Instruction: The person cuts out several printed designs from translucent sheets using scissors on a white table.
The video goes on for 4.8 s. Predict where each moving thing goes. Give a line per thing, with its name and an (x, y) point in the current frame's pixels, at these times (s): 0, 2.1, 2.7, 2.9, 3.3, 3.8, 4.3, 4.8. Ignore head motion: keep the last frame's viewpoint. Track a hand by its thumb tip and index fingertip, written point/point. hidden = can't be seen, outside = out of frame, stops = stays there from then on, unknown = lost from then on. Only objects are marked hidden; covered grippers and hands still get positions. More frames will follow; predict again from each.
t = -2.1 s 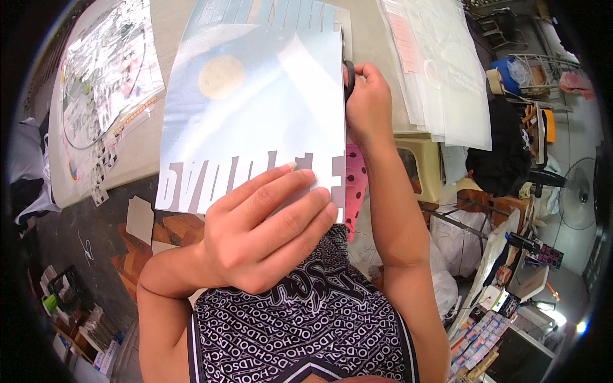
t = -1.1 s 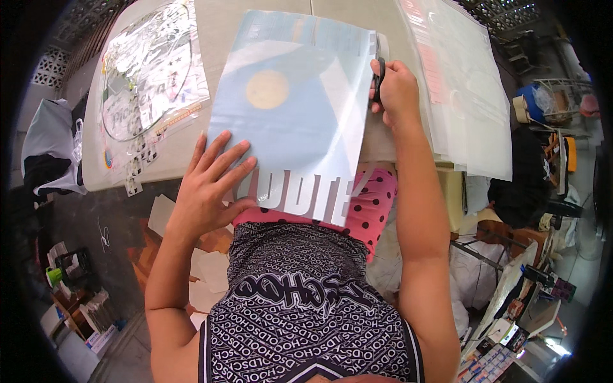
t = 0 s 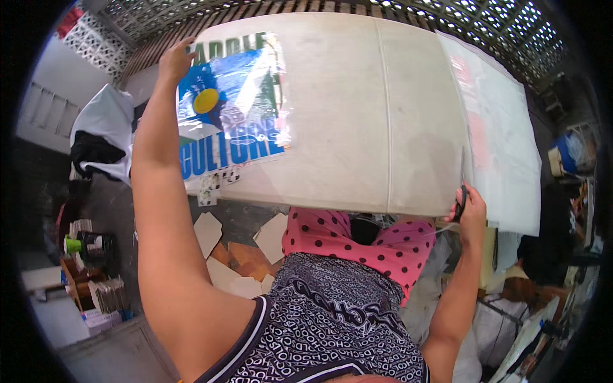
black-handled scissors: (463, 189) (458, 285) (444, 255) (411, 270) (401, 269) (398, 248) (398, 253) (400, 235)
blue Paddle Culture printed sheet: (230, 107) (254, 121) stops
white Tennis Club printed sheet: (498, 139) hidden (381, 104) (371, 124) (372, 155) (364, 164) (367, 166) (371, 171)
right hand: (461, 188)/(459, 183) (458, 283)/(462, 281) (434, 269)/(440, 253) (413, 290)/(404, 267) (403, 286)/(393, 266) (392, 261)/(393, 244) (392, 262)/(391, 250) (394, 241)/(392, 236)

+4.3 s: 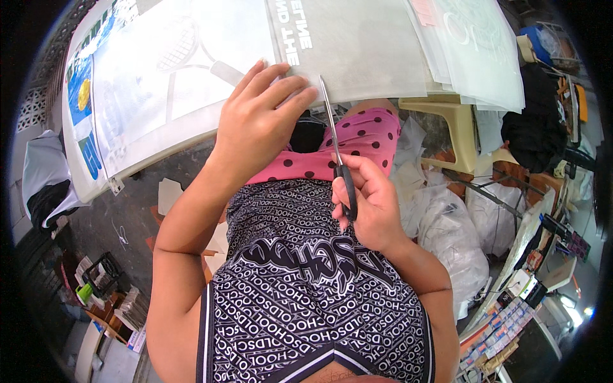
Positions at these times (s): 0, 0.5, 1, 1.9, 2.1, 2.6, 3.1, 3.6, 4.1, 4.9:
black-handled scissors: (340, 163) (334, 139) (333, 117) (333, 62) (326, 42) (418, 144) (398, 185) (357, 157) (340, 153) (337, 134)
white Tennis Club printed sheet: (201, 65) (197, 71) (199, 81) (196, 84) (196, 88) (217, 76) (241, 27) (226, 44) (230, 48) (229, 43)
left hand: (293, 105)/(308, 90) (295, 117)/(312, 101) (297, 129)/(311, 112) (296, 144)/(312, 128) (294, 153)/(306, 141) (269, 98)/(241, 43) (226, 73)/(238, 48) (286, 111)/(299, 98) (291, 107)/(305, 94) (306, 117)/(319, 97)
right hand: (333, 179)/(331, 159) (325, 151)/(325, 142) (324, 127)/(322, 121) (326, 63)/(322, 67) (321, 40)/(317, 52) (411, 154)/(429, 118) (391, 191)/(403, 175) (353, 180)/(348, 150) (334, 172)/(332, 145) (328, 151)/(327, 135)

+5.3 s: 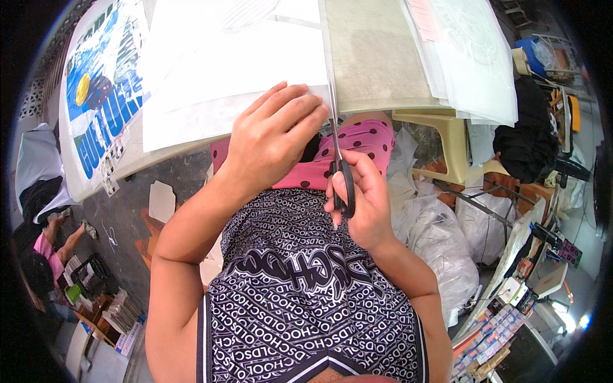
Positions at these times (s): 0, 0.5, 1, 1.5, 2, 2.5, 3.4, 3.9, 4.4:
black-handled scissors: (338, 155) (336, 149) (340, 134) (344, 102) (350, 68) (353, 42) (431, 58) (359, 169) (348, 167)
white Tennis Club printed sheet: (235, 53) (237, 51) (240, 53) (238, 55) (232, 62) (234, 65) (248, 49) (239, 40) (241, 53)
left hand: (309, 126)/(323, 107) (308, 132)/(322, 112) (312, 146)/(327, 122) (307, 156)/(325, 137) (310, 177)/(330, 155) (322, 188)/(338, 164) (220, 205)/(219, 195) (323, 112)/(334, 84) (326, 109)/(341, 98)
right hand: (331, 174)/(329, 155) (327, 167)/(327, 150) (335, 145)/(334, 117) (340, 111)/(334, 90) (344, 73)/(337, 64) (344, 40)/(339, 39) (431, 61)/(417, 53) (352, 193)/(350, 161) (340, 188)/(340, 158)

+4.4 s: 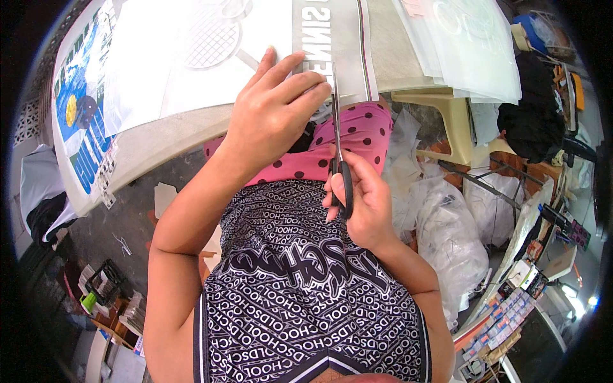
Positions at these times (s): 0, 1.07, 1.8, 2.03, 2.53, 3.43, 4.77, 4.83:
black-handled scissors: (340, 158) (346, 135) (363, 96) (367, 92) (371, 73) (354, 158) (339, 148) (340, 143)
white Tennis Club printed sheet: (216, 53) (218, 53) (223, 64) (221, 65) (223, 69) (248, 28) (244, 43) (244, 43)
left hand: (311, 99)/(325, 86) (321, 109)/(334, 96) (329, 131)/(345, 119) (328, 138)/(345, 124) (330, 154)/(345, 138) (232, 74)/(248, 26) (308, 104)/(321, 93) (310, 107)/(322, 96)
right hand: (333, 180)/(331, 149) (335, 149)/(332, 135) (355, 100)/(343, 95) (358, 93)/(346, 90) (366, 68)/(352, 71) (350, 178)/(343, 153) (329, 172)/(327, 151) (330, 160)/(328, 142)

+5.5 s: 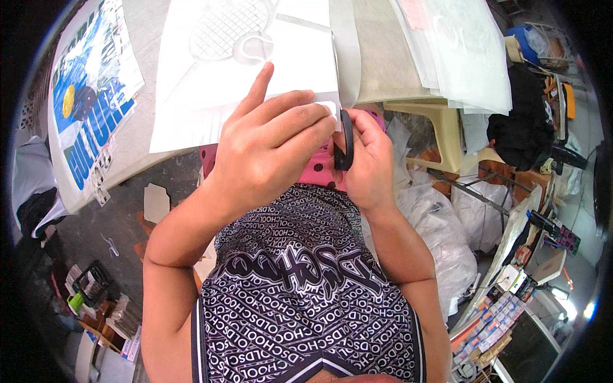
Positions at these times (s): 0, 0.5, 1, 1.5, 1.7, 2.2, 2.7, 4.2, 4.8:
black-handled scissors: (343, 117) (345, 98) (348, 73) (355, 83) (352, 88) (350, 70) (353, 66) (353, 112) (354, 84)
white Tennis Club printed sheet: (247, 50) (242, 54) (249, 60) (261, 80) (265, 82) (268, 77) hidden (251, 94) (251, 74)
left hand: (314, 134)/(329, 121) (317, 139)/(332, 129) (317, 165)/(334, 149) (319, 203)/(342, 165) (248, 75)/(256, 31) (262, 85)/(256, 39) unknown
right hand: (333, 126)/(326, 115) (339, 105)/(340, 73) (345, 80)/(343, 58) (344, 85)/(345, 65) (344, 95)/(348, 72) (343, 71)/(343, 56) (346, 69)/(344, 54) (350, 126)/(353, 96) (352, 95)/(349, 75)

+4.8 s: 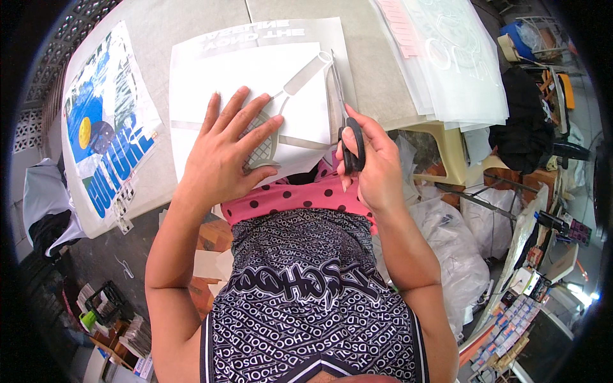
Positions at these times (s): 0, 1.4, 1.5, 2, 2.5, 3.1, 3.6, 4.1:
black-handled scissors: (346, 118) (343, 109) (343, 104) (344, 95) (341, 67) (365, 68) (406, 93) hidden
white Tennis Club printed sheet: (254, 115) hidden hidden (254, 113) (253, 111) (255, 123) (265, 127) (104, 114)
right hand: (344, 129)/(342, 109) (335, 123)/(339, 104) (335, 117)/(338, 100) (338, 109)/(339, 93) (334, 74)/(335, 66) (363, 74)/(359, 70) (421, 97)/(405, 100) (423, 240)/(424, 245)

